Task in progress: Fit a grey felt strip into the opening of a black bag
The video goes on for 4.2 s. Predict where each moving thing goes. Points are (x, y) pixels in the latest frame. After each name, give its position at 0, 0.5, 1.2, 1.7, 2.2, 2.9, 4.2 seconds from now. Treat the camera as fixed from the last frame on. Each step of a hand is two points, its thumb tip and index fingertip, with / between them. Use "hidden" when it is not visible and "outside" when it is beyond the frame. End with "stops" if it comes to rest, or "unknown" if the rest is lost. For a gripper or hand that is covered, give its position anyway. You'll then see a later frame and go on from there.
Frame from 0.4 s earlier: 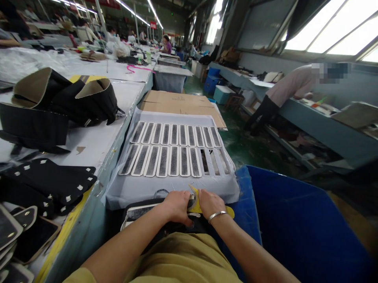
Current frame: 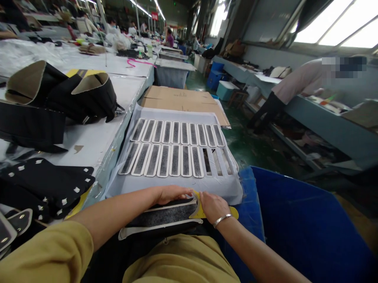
black bag with grey felt strip: (161, 218) (162, 216) (164, 217) (165, 219) (168, 221) (163, 218) (169, 221)
yellow plastic scraper: (203, 207) (204, 205) (206, 204) (206, 205) (209, 210) (217, 183) (210, 185)
left hand: (194, 191)/(196, 200) (192, 181)/(196, 197) (194, 191)/(193, 199) (194, 193)/(194, 203) (196, 201)/(200, 204) (198, 229)/(195, 198) (167, 241)/(165, 203)
right hand: (201, 194)/(203, 200) (198, 194)/(201, 198) (195, 193)/(200, 197) (194, 193)/(199, 198) (196, 198)/(200, 204) (212, 170)/(206, 181) (198, 187)/(197, 183)

